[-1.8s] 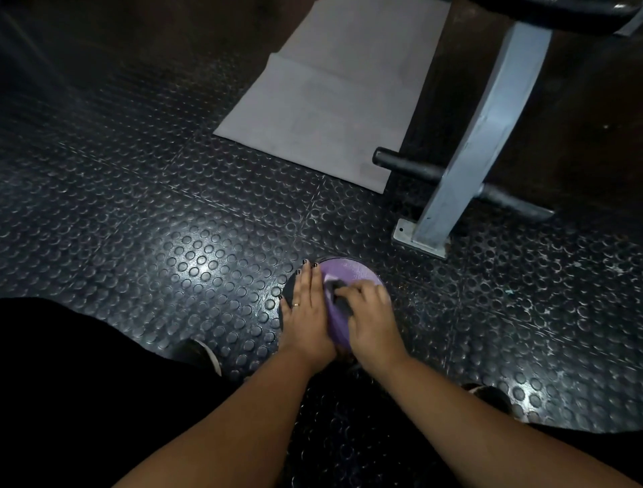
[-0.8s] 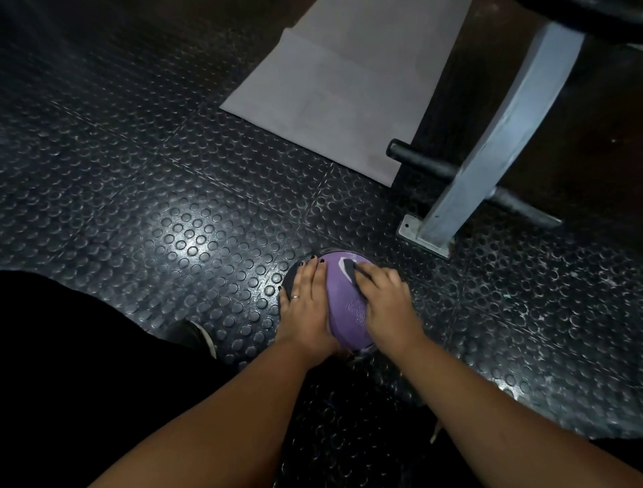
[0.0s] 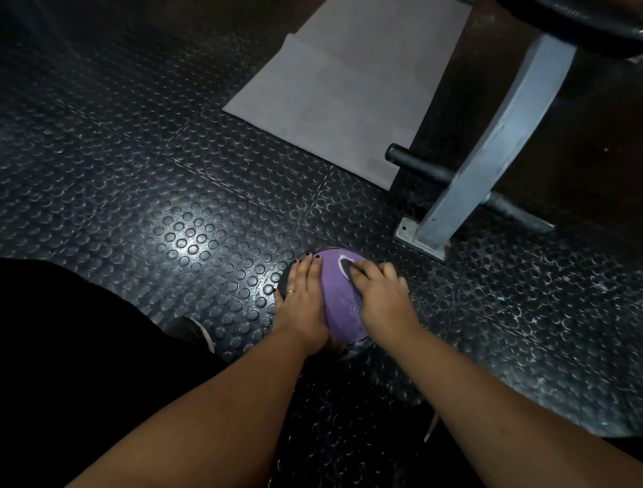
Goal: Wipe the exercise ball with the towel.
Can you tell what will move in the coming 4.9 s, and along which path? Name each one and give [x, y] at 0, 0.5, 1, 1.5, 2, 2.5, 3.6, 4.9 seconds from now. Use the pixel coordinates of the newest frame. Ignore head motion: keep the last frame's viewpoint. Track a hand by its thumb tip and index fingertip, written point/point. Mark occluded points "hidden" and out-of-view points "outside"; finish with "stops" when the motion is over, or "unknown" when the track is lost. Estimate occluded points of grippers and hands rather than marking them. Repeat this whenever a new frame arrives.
purple and grey medicine ball: [333, 301] [335, 299] [334, 302] [331, 301] [330, 299] [330, 301] [327, 284] [333, 282]
black and white scrub brush: [356, 278] [356, 271] [354, 253] [341, 292] [359, 266] [366, 261] [333, 282] [367, 283]
left hand: [345, 342]/[311, 253] [351, 338]/[314, 249] [350, 346]/[314, 254] [344, 337]/[309, 253] [350, 334]/[310, 248] [344, 338]/[306, 251] [338, 297]/[295, 236] [358, 301]/[307, 232]
right hand: [367, 286]/[347, 255] [360, 279]/[348, 258] [356, 254]/[344, 247] [351, 311]/[332, 282] [367, 278]/[353, 252] [370, 262]/[359, 251] [339, 294]/[323, 260] [372, 308]/[359, 265]

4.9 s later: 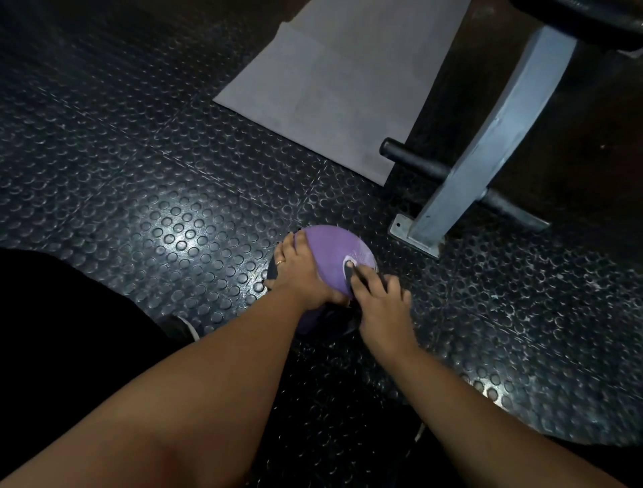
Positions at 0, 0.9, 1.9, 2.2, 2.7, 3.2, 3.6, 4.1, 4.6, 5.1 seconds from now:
black and white scrub brush: [359, 282] [345, 258] [340, 253] [363, 297] [358, 247] [345, 246] [343, 247] [346, 261] [361, 249] [361, 271]
left hand: [349, 300]/[298, 228] [345, 294]/[285, 231] [340, 290]/[282, 229] [342, 296]/[288, 227] [329, 314]/[310, 225] [325, 300]/[301, 216] [325, 299]/[296, 216] [333, 293]/[302, 215] [344, 291]/[300, 217] [341, 294]/[306, 214]
right hand: [364, 308]/[351, 264] [349, 275]/[337, 237] [338, 277]/[332, 232] [375, 318]/[358, 278] [361, 256]/[361, 235] [349, 257]/[342, 240] [344, 250]/[341, 238] [344, 270]/[343, 258] [364, 236]/[363, 229] [358, 279]/[356, 266]

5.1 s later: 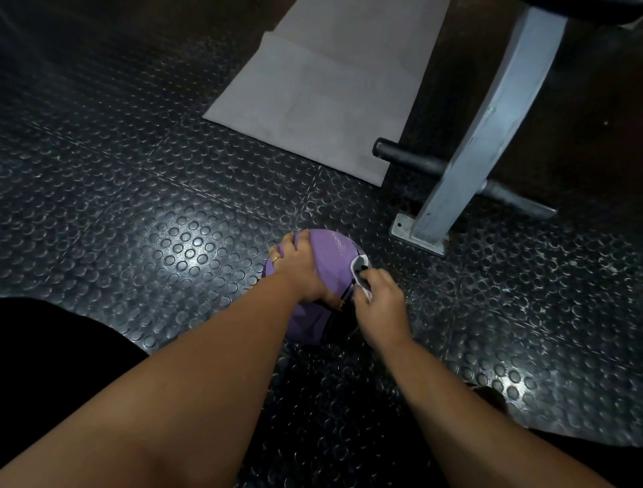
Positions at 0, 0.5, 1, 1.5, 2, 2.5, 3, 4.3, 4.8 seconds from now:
purple and grey medicine ball: [316, 286] [319, 287] [317, 285] [314, 281] [311, 284] [317, 295] [310, 312] stops
black and white scrub brush: [363, 279] [368, 264] [365, 262] [350, 268] [343, 264] [356, 255] [348, 313] [359, 280] [343, 285]
left hand: [344, 304]/[301, 225] [349, 309]/[306, 229] [343, 301]/[294, 229] [333, 295]/[286, 227] [327, 298]/[286, 228] [326, 330]/[304, 239] [313, 341]/[298, 248] [334, 342]/[305, 252] [339, 332]/[302, 249]
right hand: [360, 287]/[357, 274] [369, 263]/[368, 260] [364, 259]/[360, 256] [347, 274]/[341, 266] [340, 273]/[335, 265] [357, 244]/[354, 238] [342, 324]/[339, 314] [358, 267]/[359, 267] [343, 289]/[337, 279]

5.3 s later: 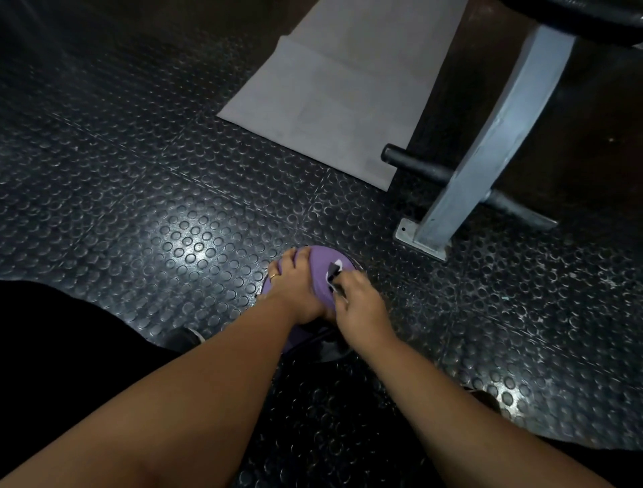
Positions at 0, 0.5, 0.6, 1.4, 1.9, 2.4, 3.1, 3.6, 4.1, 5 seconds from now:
purple and grey medicine ball: [315, 303] [316, 305] [315, 305] [315, 301] [310, 294] [320, 288] [310, 287] [290, 290] [295, 284] [295, 278]
black and white scrub brush: [338, 283] [351, 266] [348, 270] [364, 280] [347, 266] [353, 252] [407, 319] [349, 311] [334, 282] [336, 286]
left hand: [336, 311]/[305, 244] [341, 325]/[301, 246] [340, 322]/[301, 245] [343, 314]/[300, 245] [338, 296]/[282, 241] [345, 319]/[328, 236] [308, 315]/[284, 236] [296, 324]/[239, 251] [305, 312]/[249, 249] [317, 301]/[253, 238]
right hand: [339, 292]/[332, 278] [351, 256]/[350, 259] [346, 270]/[344, 266] [363, 275]/[360, 273] [348, 262]/[343, 256] [356, 250]/[350, 244] [409, 302]/[412, 293] [358, 300]/[360, 287] [334, 283]/[337, 278] [339, 275]/[340, 275]

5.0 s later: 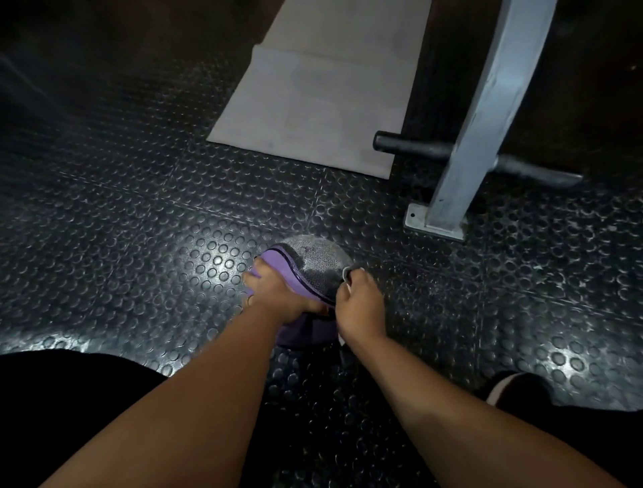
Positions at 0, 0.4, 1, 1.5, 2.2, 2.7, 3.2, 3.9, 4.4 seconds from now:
black and white scrub brush: [347, 292] [359, 294] [344, 287] [345, 286] [340, 292] [305, 280] [296, 243] [308, 244] [315, 256]
left hand: [329, 311]/[256, 258] [322, 325]/[251, 268] [322, 320]/[250, 271] [323, 323]/[248, 271] [325, 313]/[252, 266] [318, 299]/[259, 256] [326, 316]/[262, 253] [325, 316]/[263, 248] [324, 323]/[268, 248]
right hand: [348, 280]/[349, 280] [365, 273]/[366, 270] [345, 279]/[346, 278] [346, 276]/[349, 275] [336, 290]/[337, 286] [313, 289]/[303, 269] [292, 237]/[295, 240] [306, 241]/[305, 241] [317, 259]/[316, 259]

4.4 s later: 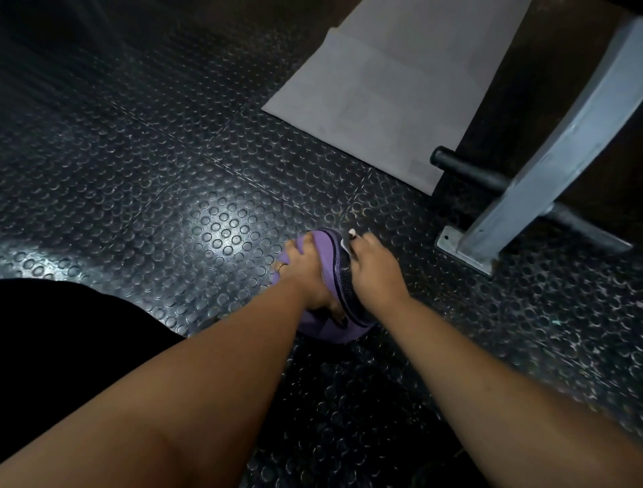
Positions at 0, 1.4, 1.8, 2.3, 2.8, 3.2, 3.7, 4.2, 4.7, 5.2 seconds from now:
purple and grey medicine ball: [330, 285] [330, 282] [331, 281] [331, 277] [334, 281] [328, 291] [328, 291] [338, 291] [348, 289] [347, 288]
black and white scrub brush: [355, 252] [358, 274] [361, 279] [359, 258] [382, 284] [396, 283] [352, 290] [376, 290] [392, 291] [390, 291]
left hand: [347, 319]/[307, 231] [350, 313]/[308, 227] [350, 309]/[309, 226] [362, 301]/[304, 227] [358, 306]/[304, 228] [361, 316]/[300, 242] [357, 320]/[311, 239] [372, 326]/[347, 240] [377, 328]/[366, 239] [375, 325]/[367, 238]
right hand: [356, 255]/[354, 254] [367, 286]/[353, 263] [365, 297]/[352, 275] [361, 268]/[351, 249] [391, 297]/[370, 274] [387, 273]/[389, 267] [361, 311]/[350, 286] [389, 308]/[373, 284] [404, 309]/[386, 285] [398, 303]/[383, 283]

